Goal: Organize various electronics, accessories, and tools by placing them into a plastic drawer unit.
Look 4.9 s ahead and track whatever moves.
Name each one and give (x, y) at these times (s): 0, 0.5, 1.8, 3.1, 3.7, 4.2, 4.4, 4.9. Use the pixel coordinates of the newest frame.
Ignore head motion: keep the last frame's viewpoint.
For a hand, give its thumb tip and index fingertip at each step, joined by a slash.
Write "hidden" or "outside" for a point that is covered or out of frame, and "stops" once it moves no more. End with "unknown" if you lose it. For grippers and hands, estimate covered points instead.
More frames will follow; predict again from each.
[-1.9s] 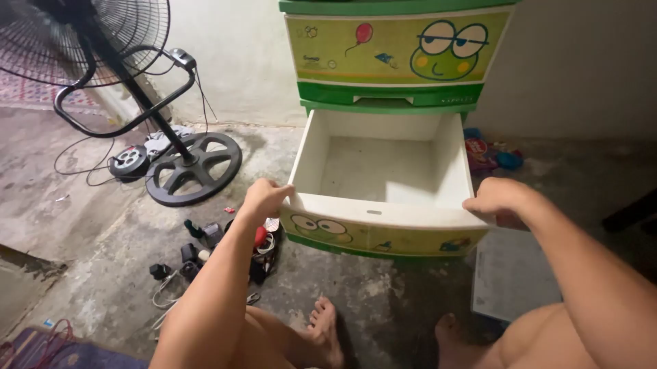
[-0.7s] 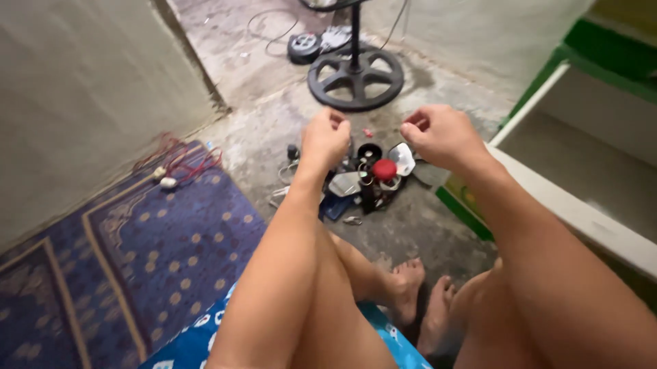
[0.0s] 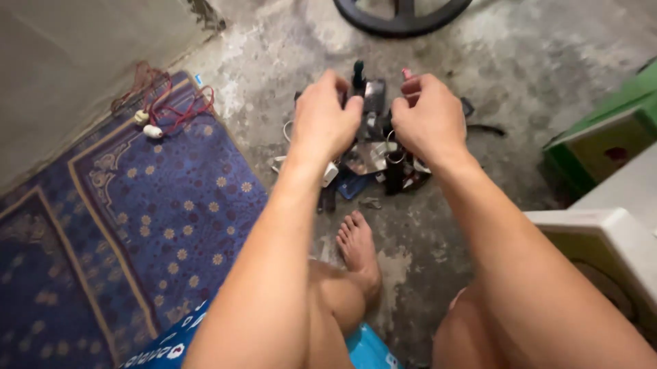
black motorcycle mirror with thin stem: (461, 133) (461, 133) (461, 133) (461, 141) (428, 82) (548, 168) outside outside
left hand: (356, 98)/(342, 88) (345, 133)/(339, 115) (316, 157)/(311, 126) (353, 136)/(351, 106) (346, 130)/(335, 76) (446, 150)/(447, 148) (549, 153)/(549, 148) outside
right hand: (401, 100)/(409, 88) (392, 120)/(407, 102) (398, 140)/(410, 124) (462, 172)/(477, 173) (496, 132)/(507, 113) outside outside outside

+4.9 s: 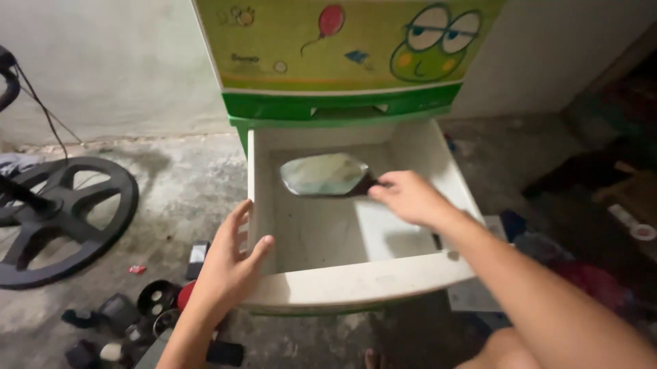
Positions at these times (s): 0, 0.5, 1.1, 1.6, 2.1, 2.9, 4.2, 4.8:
black motorcycle mirror with thin stem: (324, 174) (390, 171) (388, 161) (397, 165) stops
black motorcycle mirror with thick mount: (163, 348) (163, 348) (163, 348) (163, 348) (163, 348) (187, 331) (81, 363) (259, 223)
left hand: (269, 238)/(246, 201) (275, 226)/(263, 197) (249, 238)/(241, 209) outside/(39, 338) outside outside outside/(94, 368) (250, 249)/(257, 235)
right hand: (373, 192)/(375, 189) (408, 206)/(411, 205) (417, 182)/(420, 185) (294, 180)/(299, 175) (81, 333)/(92, 321) outside/(165, 335) outside/(63, 335) (274, 290)/(288, 301)

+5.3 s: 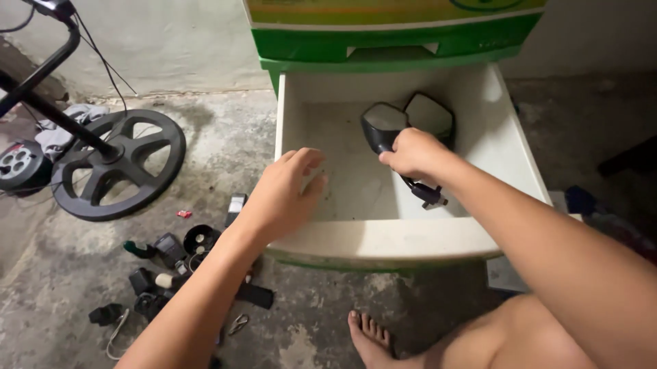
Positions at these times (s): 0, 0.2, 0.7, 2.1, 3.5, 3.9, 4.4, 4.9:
black-handled tool with black strap: (181, 360) (181, 360) (181, 360) (181, 360) (116, 337) (68, 326) (124, 302) (135, 257)
left hand: (326, 178)/(322, 154) (331, 174)/(333, 152) (348, 174)/(350, 157) outside/(37, 366) (86, 357)/(63, 334) (88, 325)/(95, 313) (82, 291)/(88, 274) (19, 297)/(14, 282)
right hand: (381, 159)/(397, 164) (391, 162)/(405, 171) (381, 162)/(398, 171) (124, 288)/(129, 277) (66, 333)/(68, 340) (14, 315)/(9, 295) (152, 350)/(159, 331) (150, 272)/(171, 263)

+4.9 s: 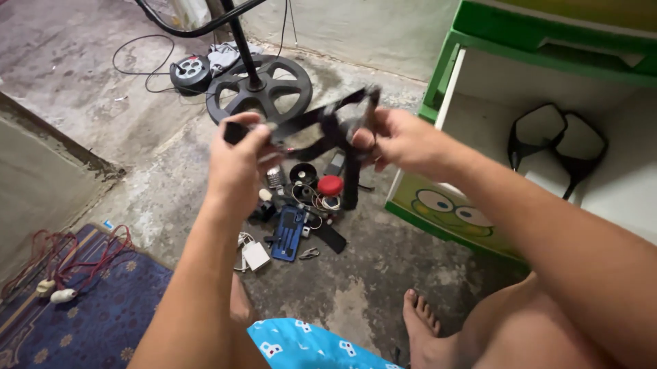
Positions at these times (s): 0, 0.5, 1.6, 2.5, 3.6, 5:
black-handled tool with black strap: (328, 133) (439, 131) (547, 184) (544, 175) stops
left hand: (261, 125)/(257, 116) (412, 157)/(412, 143) (480, 147)/(487, 138) (433, 138)/(439, 125) (230, 198)/(216, 186) (229, 196)/(217, 190)
right hand: (353, 141)/(356, 146) (457, 105)/(441, 119) (561, 169)/(560, 176) (569, 137)/(580, 136) (292, 160)/(294, 158) (303, 183)/(307, 167)

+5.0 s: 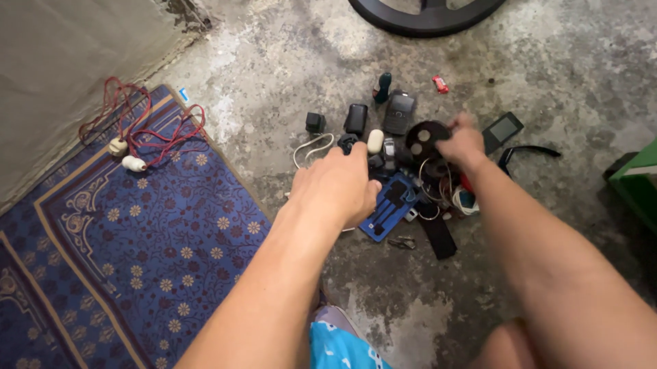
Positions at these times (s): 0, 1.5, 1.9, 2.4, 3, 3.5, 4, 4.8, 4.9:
round black cup: (428, 140) (511, 208) hidden outside outside outside outside stops
left hand: (376, 185)/(356, 159) (463, 196)/(470, 144) outside outside outside outside outside (330, 212)/(321, 171) (330, 210)/(320, 174)
right hand: (438, 144)/(455, 124) (535, 190)/(530, 136) outside outside outside outside outside (479, 199)/(482, 178) (463, 189)/(463, 172)

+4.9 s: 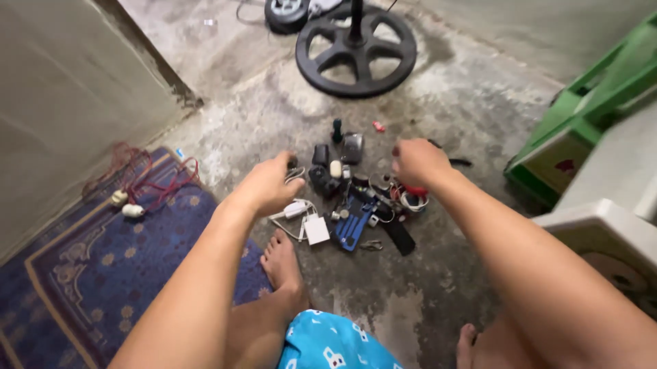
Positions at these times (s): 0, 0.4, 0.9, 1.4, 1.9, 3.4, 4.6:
small stack of silver coins: (338, 215) (338, 215) hidden hidden hidden (514, 160) (612, 176)
small silver coin: hidden (337, 196) hidden hidden hidden outside hidden
left hand: (302, 182)/(293, 160) (311, 190)/(299, 168) (314, 185)/(298, 171) (315, 189)/(303, 177) (313, 190)/(302, 175) (615, 201)/(610, 170) outside
right hand: (397, 166)/(396, 157) (358, 190)/(356, 187) (333, 215)/(332, 213) (331, 219)/(331, 213) (340, 222)/(334, 218) outside outside

